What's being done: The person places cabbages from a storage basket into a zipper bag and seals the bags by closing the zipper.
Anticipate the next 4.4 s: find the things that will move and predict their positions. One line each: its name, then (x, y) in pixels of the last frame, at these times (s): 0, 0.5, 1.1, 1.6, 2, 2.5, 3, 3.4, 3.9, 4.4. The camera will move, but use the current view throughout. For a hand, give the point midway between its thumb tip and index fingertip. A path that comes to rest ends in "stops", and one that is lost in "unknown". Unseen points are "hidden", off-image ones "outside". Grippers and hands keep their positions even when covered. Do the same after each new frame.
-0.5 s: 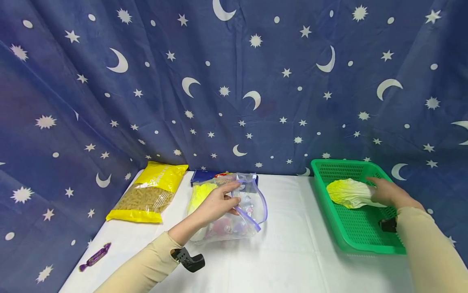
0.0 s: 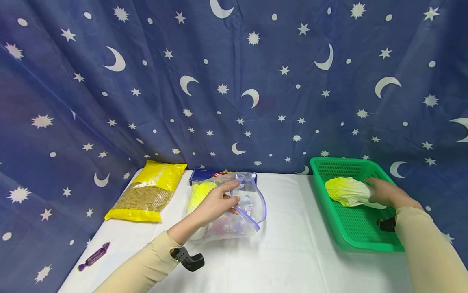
napa cabbage: (352, 194) (352, 197) (350, 198) (349, 199) (348, 199) (347, 198) (347, 198) (349, 191) (356, 174) (345, 165)

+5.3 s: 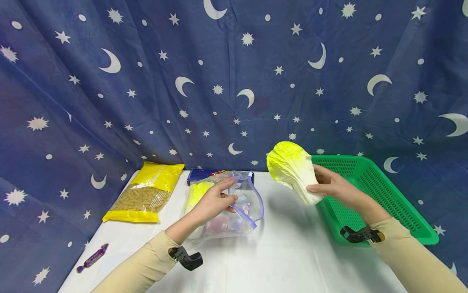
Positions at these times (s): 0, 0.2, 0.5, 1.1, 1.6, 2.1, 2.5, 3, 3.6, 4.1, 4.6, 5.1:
napa cabbage: (295, 171) (284, 178) (273, 188) (265, 198) (262, 200) (262, 202) (259, 202) (256, 203) (257, 206) (256, 202) (253, 199) (250, 199)
left hand: (236, 188) (236, 188) (235, 187) (233, 187) (234, 187) (237, 187) (239, 188) (241, 189) (242, 190) (243, 193) (243, 196) (244, 199)
right hand: (306, 175) (296, 181) (284, 189) (274, 201) (271, 202) (269, 204) (263, 207) (257, 205) (260, 207) (262, 201) (260, 199) (257, 201)

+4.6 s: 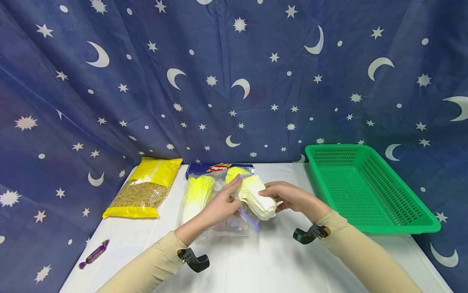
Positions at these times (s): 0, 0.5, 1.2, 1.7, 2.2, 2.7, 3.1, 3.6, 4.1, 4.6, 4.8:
clear zipper bag with purple seal: (222, 203) (221, 203) (223, 202) (223, 201) (224, 200) (224, 199) (224, 199) (225, 199) (225, 197) (228, 193) (231, 191)
napa cabbage: (250, 193) (247, 193) (244, 191) (242, 191) (242, 191) (242, 191) (239, 191) (231, 197) (232, 193) (233, 190) (234, 188)
napa cabbage: (197, 200) (197, 200) (197, 200) (197, 200) (197, 200) (197, 200) (197, 200) (200, 204) (203, 210) (212, 213) (217, 213)
left hand: (240, 190) (241, 193) (241, 193) (241, 192) (240, 192) (239, 191) (236, 187) (231, 179) (226, 171) (221, 164) (220, 162)
right hand: (258, 192) (254, 194) (251, 195) (250, 196) (261, 192) (260, 206) (260, 200) (259, 193) (258, 181) (257, 166) (257, 161)

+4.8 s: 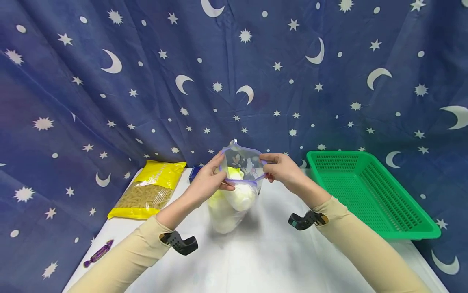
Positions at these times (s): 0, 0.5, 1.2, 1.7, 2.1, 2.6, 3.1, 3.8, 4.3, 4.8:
clear zipper bag with purple seal: (235, 192) (242, 190) (250, 188) (249, 189) (249, 189) (250, 190) (249, 190) (253, 189) (256, 186) (256, 185)
napa cabbage: (238, 190) (242, 193) (251, 194) (251, 196) (251, 197) (251, 199) (251, 198) (254, 194) (257, 192) (260, 190)
napa cabbage: (222, 211) (235, 209) (247, 209) (247, 211) (247, 211) (247, 211) (246, 210) (248, 209) (250, 207) (252, 207)
left hand: (225, 164) (225, 160) (234, 158) (236, 160) (235, 159) (233, 157) (221, 142) (229, 140) (222, 147) (217, 155)
right hand: (260, 164) (262, 155) (263, 150) (261, 151) (266, 158) (265, 180) (265, 180) (275, 178) (288, 169) (291, 160)

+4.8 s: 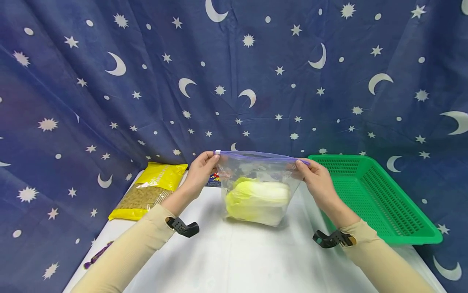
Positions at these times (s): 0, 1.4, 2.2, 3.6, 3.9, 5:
left hand: (219, 157) (220, 166) (218, 165) (215, 164) (214, 165) (220, 166)
right hand: (292, 163) (297, 155) (234, 150) (219, 164) (227, 163) (226, 165)

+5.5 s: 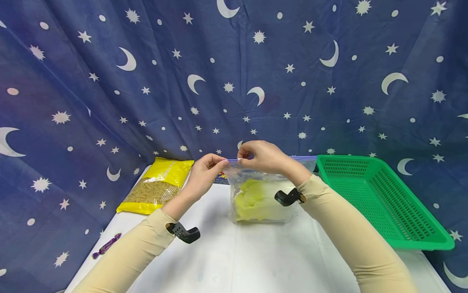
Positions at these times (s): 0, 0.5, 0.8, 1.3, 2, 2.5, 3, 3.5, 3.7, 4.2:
right hand: (240, 162) (248, 161) (253, 161) (267, 160) (276, 159) (282, 160) (288, 160) (292, 160) (293, 160) (299, 160)

